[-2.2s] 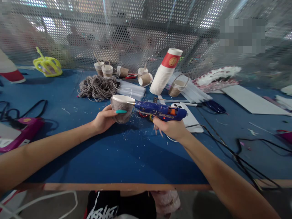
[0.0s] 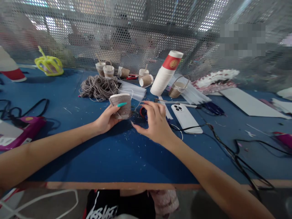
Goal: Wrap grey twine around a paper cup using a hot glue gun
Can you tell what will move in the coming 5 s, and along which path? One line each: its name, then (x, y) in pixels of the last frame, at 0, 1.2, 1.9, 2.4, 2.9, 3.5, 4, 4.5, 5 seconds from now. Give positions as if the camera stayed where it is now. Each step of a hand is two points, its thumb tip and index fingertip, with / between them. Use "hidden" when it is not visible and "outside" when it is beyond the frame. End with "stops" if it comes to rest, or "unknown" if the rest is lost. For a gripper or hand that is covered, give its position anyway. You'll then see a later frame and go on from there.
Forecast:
twine-wrapped paper cup: (121, 106) (125, 110) (128, 113) (130, 112) (129, 112) (129, 113) (129, 114) stops
grey twine strand: (136, 109) (138, 112) (137, 119) (143, 113) stops
left hand: (122, 105)/(125, 100) (130, 116)/(121, 92) (133, 125)/(126, 94) (132, 123)/(126, 96) (132, 122)/(126, 97) (132, 121)/(126, 97) (130, 119)/(127, 98) (122, 107)/(127, 97) (122, 112)/(129, 98)
right hand: (134, 122)/(139, 104) (148, 113)/(149, 124) (142, 117)/(143, 126) (150, 109)/(150, 119) (148, 109)/(149, 119) (145, 108)/(146, 118) (143, 110)/(145, 117) (142, 110)/(143, 117) (142, 109)/(142, 115)

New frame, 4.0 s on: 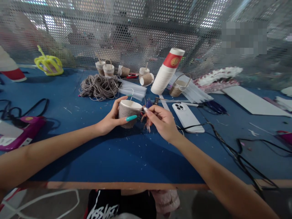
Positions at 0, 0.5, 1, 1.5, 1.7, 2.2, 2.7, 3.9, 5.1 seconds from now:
left hand: (130, 119)/(128, 97) (122, 107)/(128, 97) (123, 111)/(129, 98) (122, 113)/(129, 98) (121, 113)/(130, 98) (119, 109)/(133, 97) (119, 108)/(132, 95) (128, 118)/(130, 98) (122, 113)/(132, 101)

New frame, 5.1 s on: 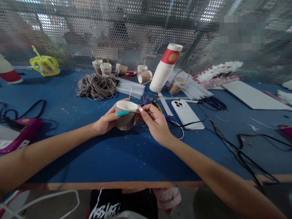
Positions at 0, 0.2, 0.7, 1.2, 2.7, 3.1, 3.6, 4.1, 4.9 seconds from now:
grey twine strand: (139, 110) (139, 110) (138, 110) (138, 111) (138, 110) (139, 120) stops
left hand: (120, 112)/(130, 99) (122, 113)/(131, 101) (122, 113)/(131, 100) (122, 111)/(130, 101) (120, 108)/(130, 104) (119, 107)/(132, 103) (126, 111)/(124, 95) (128, 114)/(122, 93) (129, 115)/(124, 95)
right hand: (140, 108)/(139, 114) (140, 107)/(140, 113) (139, 108)/(141, 112) (138, 112)/(143, 103) (141, 112)/(143, 106) (146, 112)/(150, 105) (136, 126)/(136, 110) (140, 124)/(141, 117) (142, 122)/(132, 107)

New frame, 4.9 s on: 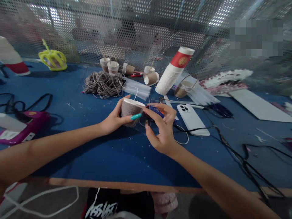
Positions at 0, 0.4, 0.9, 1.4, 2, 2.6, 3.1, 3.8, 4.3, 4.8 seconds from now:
twine-wrapped paper cup: (132, 113) (132, 113) (132, 113) (131, 112) (133, 115) (135, 117) (135, 117) (133, 112) (123, 103) (124, 105)
grey twine strand: (142, 122) (142, 122) (142, 122) (142, 122) hidden hidden hidden (147, 113) (139, 114) (139, 114)
left hand: (135, 116)/(131, 95) (136, 116)/(132, 95) (137, 117)/(133, 97) (131, 109)/(131, 98) (137, 119)/(138, 106) (132, 117)/(138, 108) (130, 116)/(138, 108) (134, 114)/(133, 103) (123, 97)/(123, 96) (131, 107)/(125, 98)
right hand: (148, 124)/(141, 108) (147, 125)/(140, 108) (147, 125)/(141, 106) (139, 128)/(161, 96) (138, 129)/(148, 99) (149, 120)/(148, 103) (151, 120)/(147, 111) (150, 121)/(154, 110) (163, 112)/(164, 103) (161, 124)/(161, 114)

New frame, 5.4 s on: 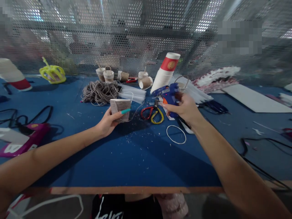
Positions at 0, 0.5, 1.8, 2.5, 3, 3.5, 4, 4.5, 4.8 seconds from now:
blue hot glue gun: (168, 96) (166, 97) (159, 110) (159, 110) (161, 109) (162, 108) stops
left hand: (125, 112)/(122, 105) (130, 117)/(124, 105) (132, 119)/(124, 105) (130, 117)/(124, 105) (129, 116)/(123, 104) (127, 115)/(123, 105) (125, 114)/(124, 105) (122, 114)/(123, 105) (122, 114)/(123, 103)
right hand: (159, 104)/(165, 95) (163, 98)/(158, 99) (146, 118)/(145, 115) (145, 117)/(149, 118) (146, 115)/(150, 118) (146, 115)/(155, 119) (147, 113)/(151, 116) stops

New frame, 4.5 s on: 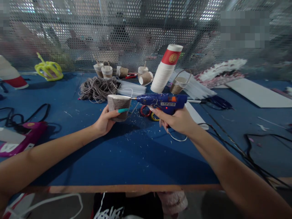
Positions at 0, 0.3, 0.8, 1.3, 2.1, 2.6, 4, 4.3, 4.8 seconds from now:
twine-wrapped paper cup: (119, 108) (119, 108) (119, 107) (123, 108) (124, 109) (125, 115) stops
blue hot glue gun: (163, 102) (163, 102) (157, 105) (153, 103) stops
grey twine strand: (134, 109) (134, 109) (134, 109) (135, 111) (138, 113) (140, 114) (141, 113) stops
left hand: (121, 111)/(122, 102) (121, 111)/(122, 100) (123, 110)/(122, 102) (120, 105)/(125, 102) (124, 111)/(126, 105) (126, 115)/(129, 103) (122, 111)/(129, 109) stops
right hand: (148, 110)/(152, 111) (148, 109)/(153, 111) (151, 116)/(159, 106) (134, 122)/(137, 105) (141, 119)/(139, 119) (141, 117)/(147, 124) (138, 113)/(148, 118) stops

